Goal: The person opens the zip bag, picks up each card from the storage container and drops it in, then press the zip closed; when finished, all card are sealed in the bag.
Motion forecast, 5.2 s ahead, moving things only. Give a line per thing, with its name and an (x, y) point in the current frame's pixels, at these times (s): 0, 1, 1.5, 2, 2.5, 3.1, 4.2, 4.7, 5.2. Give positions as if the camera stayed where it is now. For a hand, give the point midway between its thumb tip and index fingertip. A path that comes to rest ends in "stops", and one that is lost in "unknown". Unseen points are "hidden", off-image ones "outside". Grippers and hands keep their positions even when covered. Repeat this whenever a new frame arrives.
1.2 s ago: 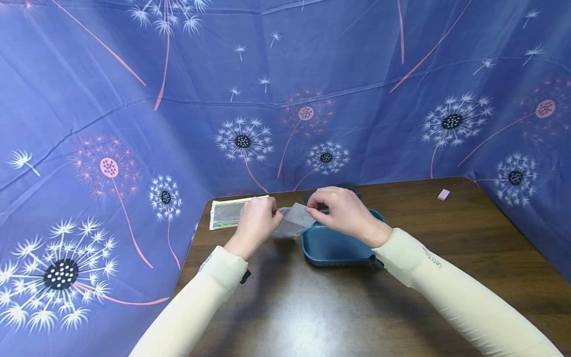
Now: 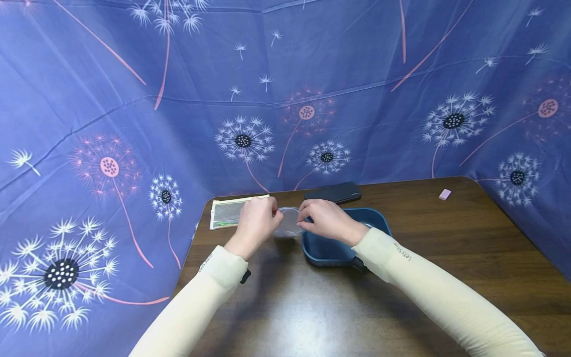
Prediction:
clear plastic zip bag: (288, 224) (283, 225) (272, 230) (267, 233) stops
small white card: (289, 228) (284, 233) (276, 237) stops
left hand: (279, 216) (269, 216) (258, 215) (254, 220) stops
right hand: (303, 227) (302, 224) (291, 214) (284, 216) (289, 217) (269, 221) (259, 219) (264, 218) (275, 215)

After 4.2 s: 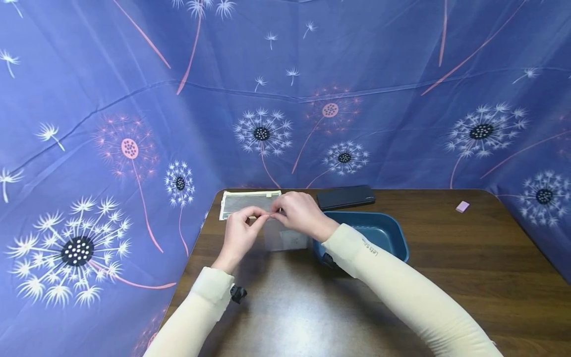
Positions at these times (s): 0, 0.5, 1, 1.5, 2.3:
right hand: (275, 215) (279, 214) (291, 212) (302, 211) (313, 209)

